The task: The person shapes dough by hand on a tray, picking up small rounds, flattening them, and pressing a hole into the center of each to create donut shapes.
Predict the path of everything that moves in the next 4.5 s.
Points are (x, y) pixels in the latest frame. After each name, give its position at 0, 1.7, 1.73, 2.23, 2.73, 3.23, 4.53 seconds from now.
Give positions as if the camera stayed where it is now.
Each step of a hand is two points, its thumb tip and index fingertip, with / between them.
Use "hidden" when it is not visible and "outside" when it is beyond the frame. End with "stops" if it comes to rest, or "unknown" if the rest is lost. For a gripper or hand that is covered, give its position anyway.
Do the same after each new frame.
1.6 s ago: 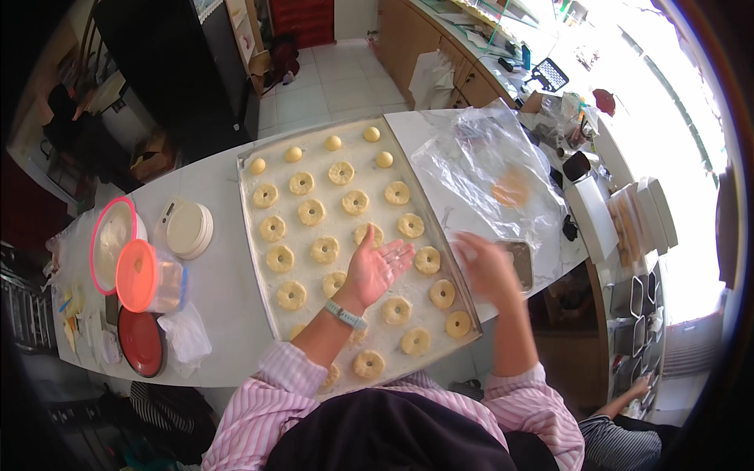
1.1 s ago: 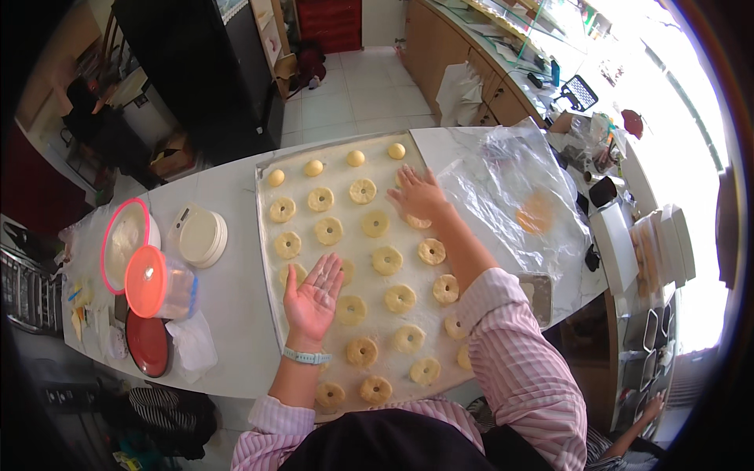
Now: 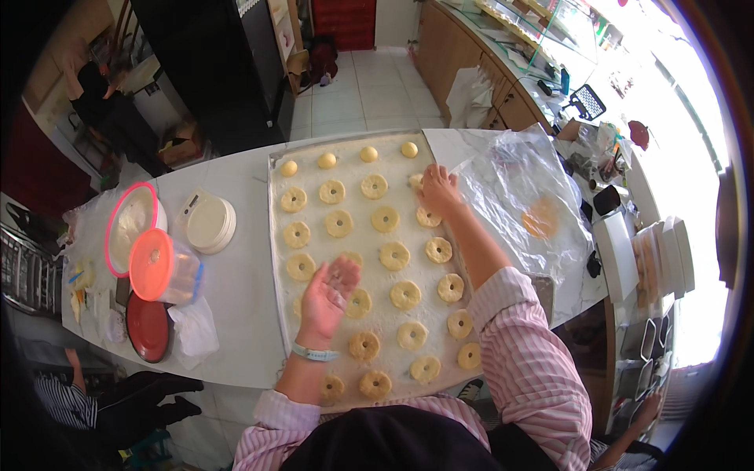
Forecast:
pale yellow dough piece: (417, 181) (382, 310) (380, 313) (382, 308) (385, 307) (393, 303) (415, 182)
left hand: (322, 264)/(343, 259) (373, 288)/(380, 282) (372, 288)/(379, 281) (378, 288)/(384, 284) (383, 284)/(389, 282) (389, 285)/(394, 285) (317, 282)/(327, 277)
right hand: (418, 191)/(422, 180) (392, 290)/(391, 275) (390, 293)/(388, 278) (393, 297)/(387, 281) (399, 291)/(396, 277) (404, 290)/(401, 276) (424, 175)/(422, 164)

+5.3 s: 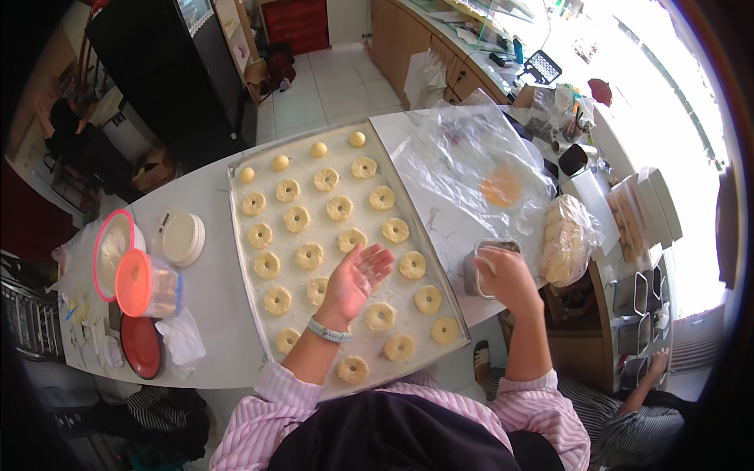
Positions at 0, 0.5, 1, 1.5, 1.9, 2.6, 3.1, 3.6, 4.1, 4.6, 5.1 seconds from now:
pale yellow dough piece: (364, 168) (364, 168) (364, 168) (364, 168) (370, 168) (358, 284) (374, 313) (371, 301) (372, 309) (370, 295) (370, 296)
left hand: (356, 244)/(379, 246) (271, 252)/(316, 237) (246, 290)/(268, 273) (257, 285)/(273, 270) (269, 277)/(287, 264) (349, 279)/(354, 271) (377, 292)/(379, 287) (367, 286)/(371, 279) (370, 287)/(373, 282) (362, 277)/(368, 271) (364, 275)/(369, 273)
right hand: (478, 266)/(477, 257) (350, 179)/(361, 154) (350, 152)/(359, 131) (376, 145)/(376, 139) (375, 168)/(379, 160) (369, 278)/(363, 259) (384, 305)/(362, 288) (376, 290)/(360, 260) (379, 291)/(358, 272) (377, 282)/(365, 259) (376, 279)/(365, 263)

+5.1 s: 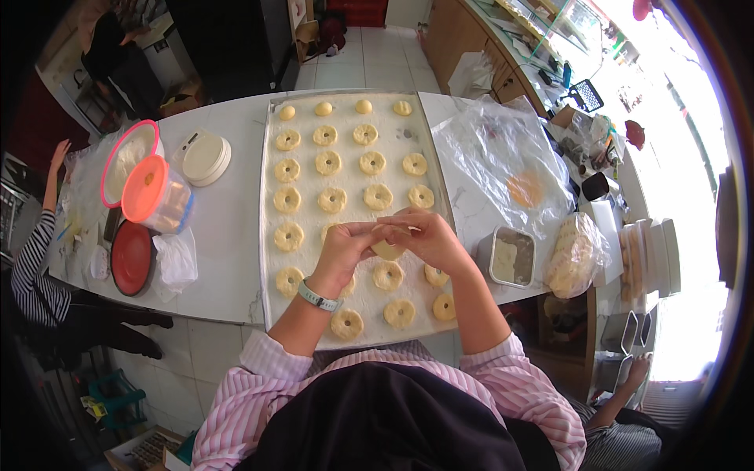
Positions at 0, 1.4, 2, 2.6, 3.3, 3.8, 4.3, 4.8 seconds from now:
pale yellow dough piece: (388, 245) (402, 135) stops
pale yellow dough piece: (402, 107) (402, 107) (403, 111) (398, 110) (346, 208) (343, 243) (369, 268) (466, 278)
left hand: (384, 227)/(387, 228) (256, 228)/(265, 227) (255, 226)/(265, 227) (253, 236)/(261, 237) (329, 213)/(338, 216) (340, 232)/(347, 225) (356, 248)/(364, 236) (438, 256)/(442, 249)
right hand: (394, 234)/(386, 216) (403, 130)/(409, 120) (409, 117)/(408, 105) (405, 120)/(404, 114) (334, 230)/(345, 216) (351, 240)/(359, 229) (377, 266)/(380, 247) (462, 271)/(460, 255)

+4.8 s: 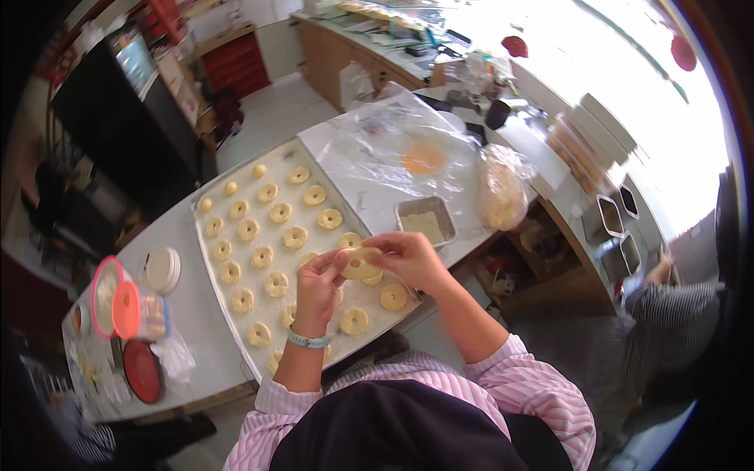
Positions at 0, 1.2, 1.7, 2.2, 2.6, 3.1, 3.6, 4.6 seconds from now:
pale yellow dough piece: (359, 263) (294, 296) (274, 307) (275, 285) (284, 270) (297, 159) (261, 152) (261, 152)
left hand: (343, 257)/(347, 250) (293, 277)/(303, 275) (275, 286)/(286, 288) (281, 272)/(290, 270) (289, 249)/(299, 251) (221, 279)/(227, 275) (222, 279)/(229, 276) (208, 275)/(233, 258)
right hand: (367, 258)/(362, 247) (306, 278)/(304, 267) (290, 289)/(288, 278) (294, 272)/(287, 261) (297, 258)/(291, 244) (299, 160)/(300, 157) (367, 144)/(369, 146) (250, 183)/(254, 162)

